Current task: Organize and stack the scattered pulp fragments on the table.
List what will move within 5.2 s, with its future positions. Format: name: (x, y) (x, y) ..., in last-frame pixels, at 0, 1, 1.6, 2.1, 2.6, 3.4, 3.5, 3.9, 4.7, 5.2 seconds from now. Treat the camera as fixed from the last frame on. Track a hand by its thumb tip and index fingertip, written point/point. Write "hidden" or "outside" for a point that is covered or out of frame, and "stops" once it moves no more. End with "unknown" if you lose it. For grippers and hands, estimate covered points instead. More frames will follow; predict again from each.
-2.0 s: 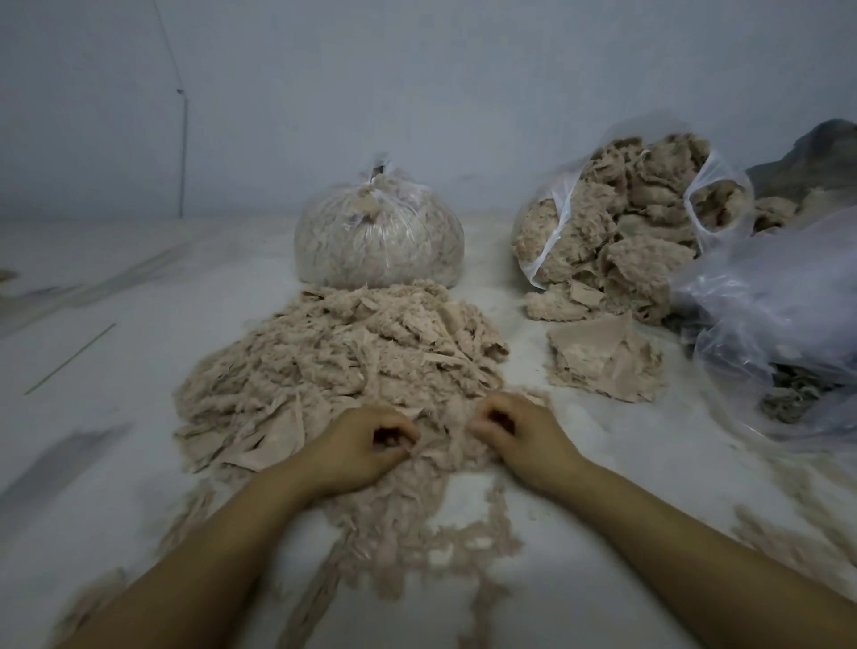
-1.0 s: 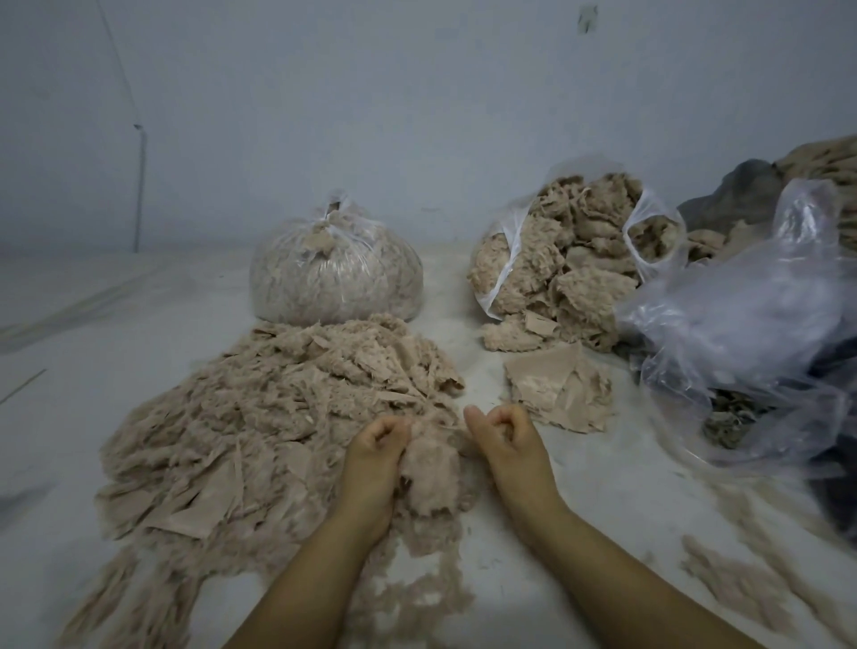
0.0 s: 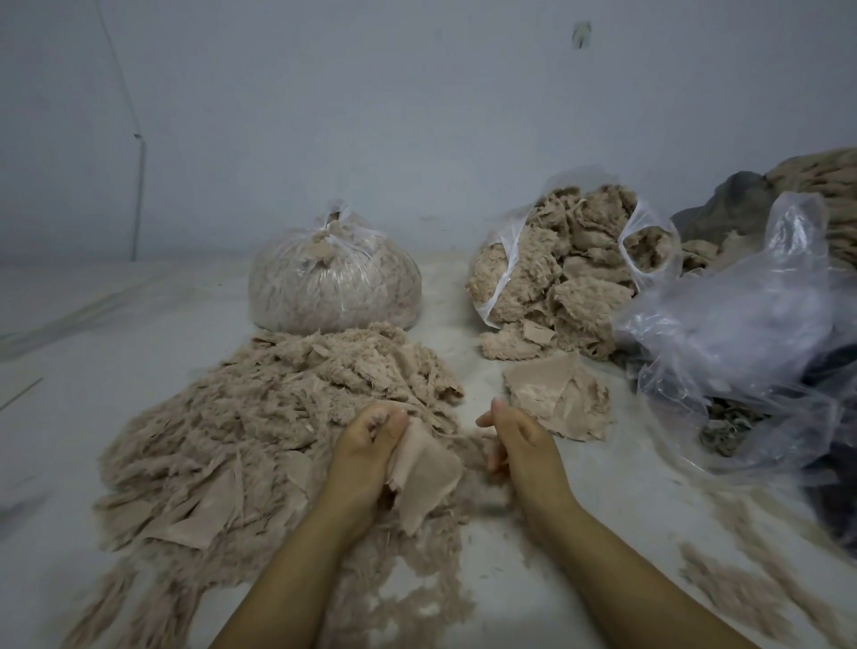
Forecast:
ragged beige pulp fragment: (423, 472) (503, 379) (550, 393) (550, 393) (550, 393) (550, 393) (550, 393) (550, 393) hidden hidden
rough beige pulp fragment: hidden hidden hidden (369, 489) (373, 481) (434, 490) (439, 484) (384, 466) (531, 402) (540, 404)
clump of small pulp scraps: (408, 586) (408, 586) (450, 633) outside (546, 624) stops
left hand: (403, 412)/(415, 424) (359, 388)/(362, 400) (265, 516)/(294, 531) (316, 503)/(323, 500) (338, 481)/(344, 478) (401, 432)/(393, 464) (395, 427)/(381, 456) (377, 402)/(379, 435) (408, 454)/(418, 451) (424, 467)/(426, 461)
right hand: (486, 400)/(474, 423) (527, 351)/(519, 336) (433, 537)/(478, 556) (398, 490)/(407, 498) (403, 474)/(409, 466) (440, 433)/(449, 452) (445, 429)/(453, 451) (442, 438)/(451, 418) (486, 419)/(478, 418) (456, 454)/(470, 463)

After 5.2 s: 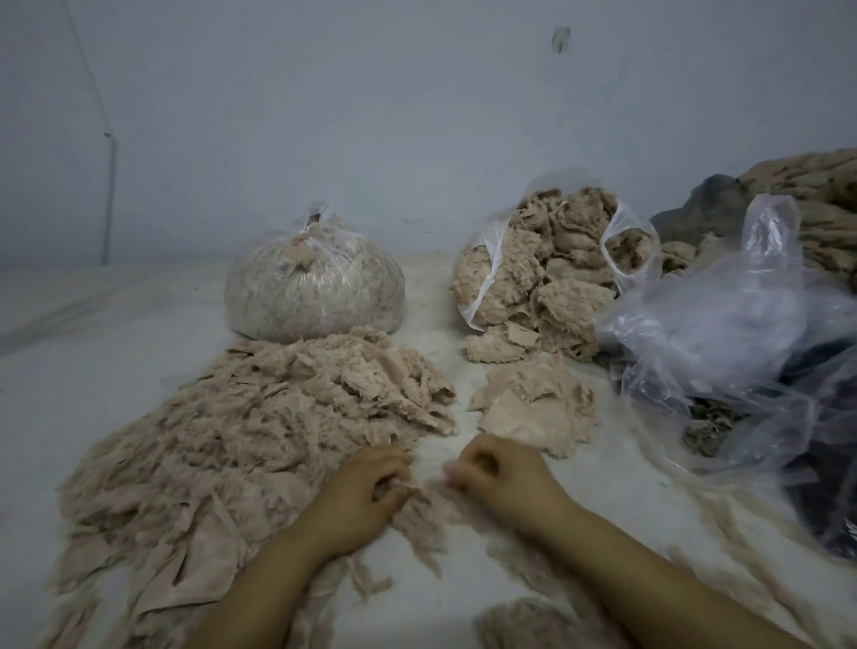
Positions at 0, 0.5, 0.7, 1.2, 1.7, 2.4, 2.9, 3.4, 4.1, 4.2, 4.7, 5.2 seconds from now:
narrow beige pulp fragment: hidden (420, 478) (427, 464) (472, 468) (489, 497) (516, 542) stops
broad beige pulp fragment: hidden hidden hidden hidden (387, 453) (413, 457) (445, 436) (476, 421) (510, 449) (482, 464) (471, 454) (482, 452)
left hand: (409, 477)/(410, 471) (410, 442)/(428, 437) (413, 444)/(428, 441) (380, 447)/(377, 408) (359, 433)/(366, 426) (353, 450)/(361, 440) (343, 444)/(348, 444) (329, 437)/(332, 445) (484, 447)/(470, 412) (463, 450)/(466, 435) (432, 424)/(418, 450) (484, 464)/(468, 377)
right hand: (442, 463)/(456, 472) (436, 468)/(466, 491) (408, 464)/(435, 466) (474, 437)/(493, 472) (387, 483)/(408, 467) (428, 458)/(438, 423) (485, 401)/(496, 414) (530, 394)/(533, 400) (496, 444)/(479, 438) (487, 423)/(459, 432) (484, 432)/(477, 447) (464, 434)/(472, 421)

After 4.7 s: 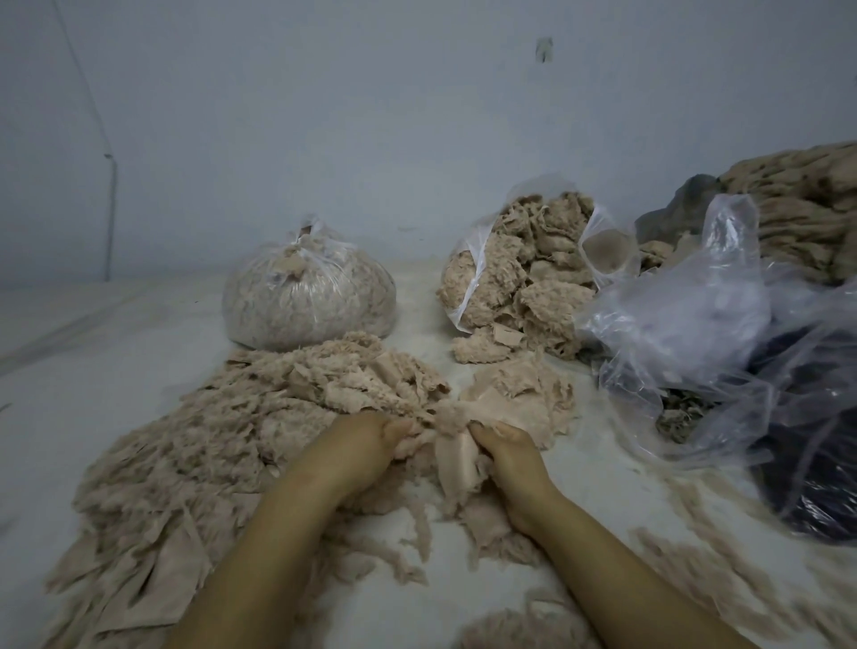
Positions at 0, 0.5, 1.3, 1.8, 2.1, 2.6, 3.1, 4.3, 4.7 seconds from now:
broad beige pulp fragment: (453, 447) (462, 444) (451, 444) (442, 448) (398, 433) (398, 432) (455, 427) (513, 389) (513, 389)
left hand: (412, 418)/(402, 444) (461, 453)/(446, 374) (468, 408)/(452, 401) (430, 411)/(445, 402) (390, 397)/(403, 395) (392, 396)/(411, 405) (417, 400)/(424, 405) (351, 481)/(352, 460) (309, 493)/(284, 443)
right hand: (464, 425)/(456, 439) (443, 427)/(450, 414) (446, 394)/(452, 425) (457, 382)/(454, 416) (476, 410)/(464, 437) (438, 445)/(456, 463) (487, 377)/(489, 414) (411, 408)/(415, 418) (390, 471)/(386, 482)

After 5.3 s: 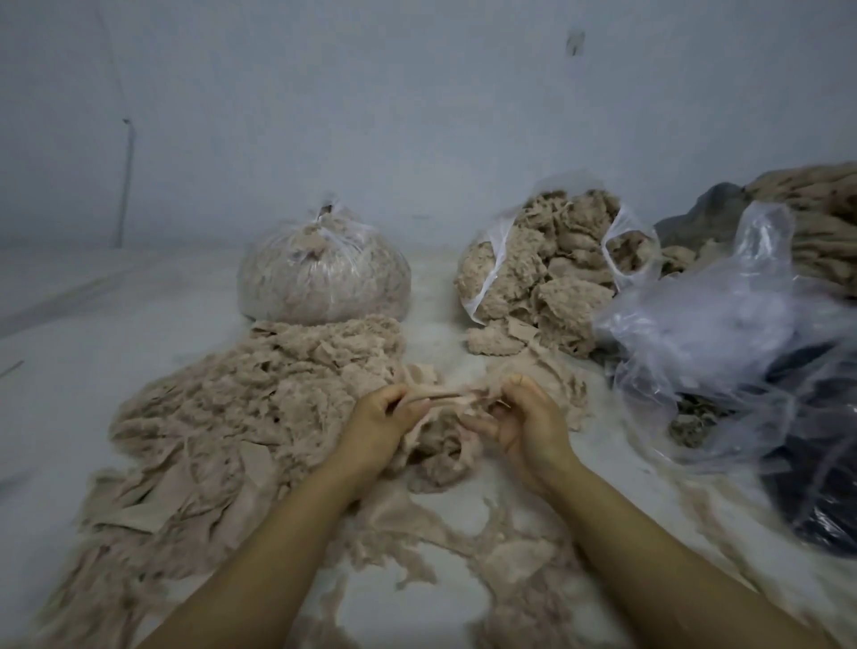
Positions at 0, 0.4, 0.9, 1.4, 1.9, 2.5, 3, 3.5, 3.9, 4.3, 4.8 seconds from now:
crumpled beige pulp fragment: (443, 431) (429, 405) (469, 424) (505, 408) (537, 381) (537, 381) (537, 381) hidden hidden hidden hidden
smooth triangular pulp fragment: hidden hidden hidden (413, 408) (468, 418) (461, 388) (441, 374) (521, 372) (537, 372) stops
wide frayed pulp fragment: hidden hidden hidden hidden (427, 467) (427, 467) (427, 467) (427, 467) (427, 467) (448, 434) (455, 431)
left hand: (428, 400)/(432, 407) (419, 362)/(420, 376) (442, 395)/(442, 407) (405, 374)/(397, 404) (453, 356)/(447, 384) (442, 329)/(445, 356) (434, 315)/(442, 336) (449, 344)/(457, 361) (448, 428)/(450, 431) (432, 385)/(435, 405) (465, 406)/(461, 397)
right hand: (498, 384)/(501, 392) (467, 423)/(496, 460) (496, 377)/(494, 391) (526, 367)/(518, 379) (467, 395)/(462, 412) (441, 427)/(439, 429) (467, 388)/(443, 413) (549, 334)/(544, 351) (450, 404)/(455, 415) (452, 413)/(462, 424) (455, 409)/(450, 411)

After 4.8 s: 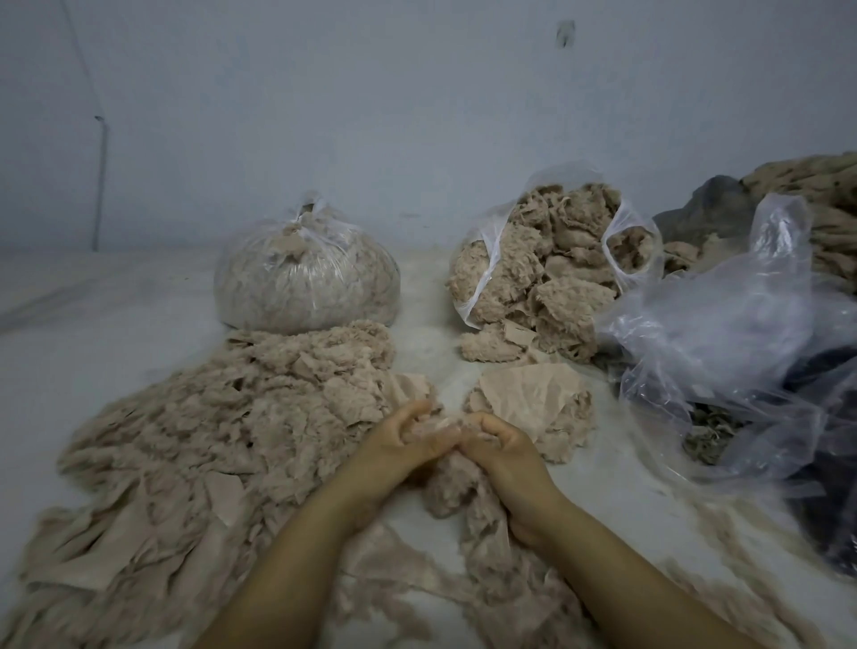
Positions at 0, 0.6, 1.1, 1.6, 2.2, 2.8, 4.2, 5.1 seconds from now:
wide frayed pulp fragment: (447, 462) (442, 419) (469, 421) (474, 433) (509, 367) (537, 398) stops
flat beige pulp sheet: hidden (467, 516) (467, 516) (467, 516) (467, 516) (467, 516) (472, 492) (470, 487)
left hand: (459, 430)/(454, 416) (419, 390)/(447, 400) (458, 421)/(442, 391) (420, 378)/(441, 387) (451, 335)/(453, 360) (462, 468)/(444, 471) (413, 397)/(418, 430) (458, 432)/(461, 446)
right hand: (447, 430)/(442, 434) (439, 427)/(447, 447) (481, 403)/(466, 416) (496, 393)/(491, 409) (532, 331)/(532, 329) (460, 443)/(491, 450) (468, 417)/(481, 454) (473, 411)/(472, 429)

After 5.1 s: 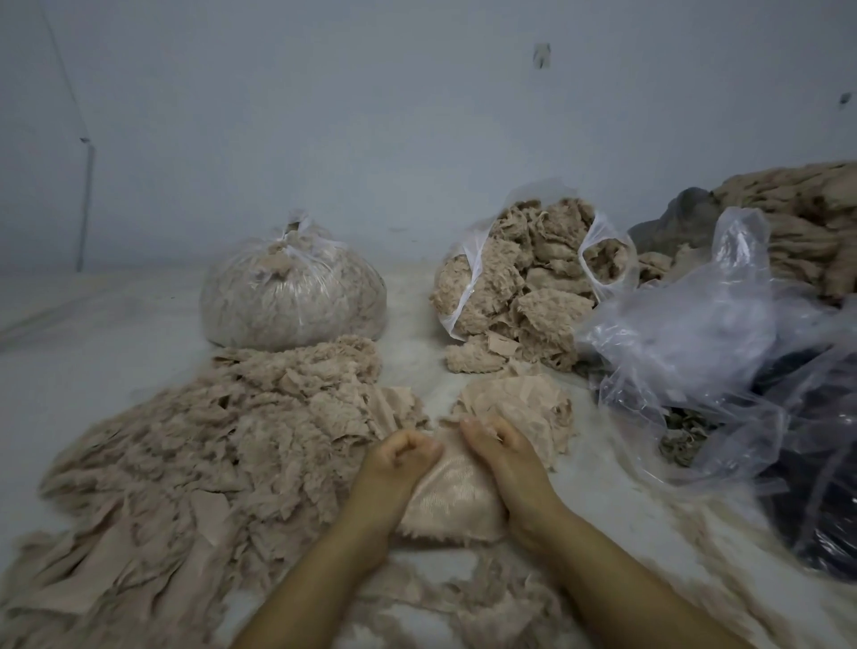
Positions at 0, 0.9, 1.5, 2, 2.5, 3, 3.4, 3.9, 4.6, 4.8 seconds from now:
flat beige pulp sheet: (453, 495) (529, 422) stops
creased beige pulp sheet: (394, 411) (388, 416) (390, 454) (399, 459) (404, 461) (392, 469) (418, 470) (421, 474) (419, 484) (418, 493)
left hand: (441, 441)/(443, 455) (388, 462)/(393, 446) (370, 424)/(369, 417) (358, 421)/(360, 410) (356, 411)/(310, 394) (342, 413)/(355, 428) (373, 444)/(378, 456) (408, 439)/(387, 466) (377, 422)/(375, 457) (388, 427)/(392, 452)
right hand: (455, 421)/(455, 438) (401, 417)/(418, 428) (425, 450)/(440, 452) (419, 426)/(418, 440) (418, 424)/(417, 434) (411, 434)/(423, 458) (423, 431)/(434, 451) (431, 418)/(412, 433) (410, 453)/(425, 430) (409, 450)/(433, 459)

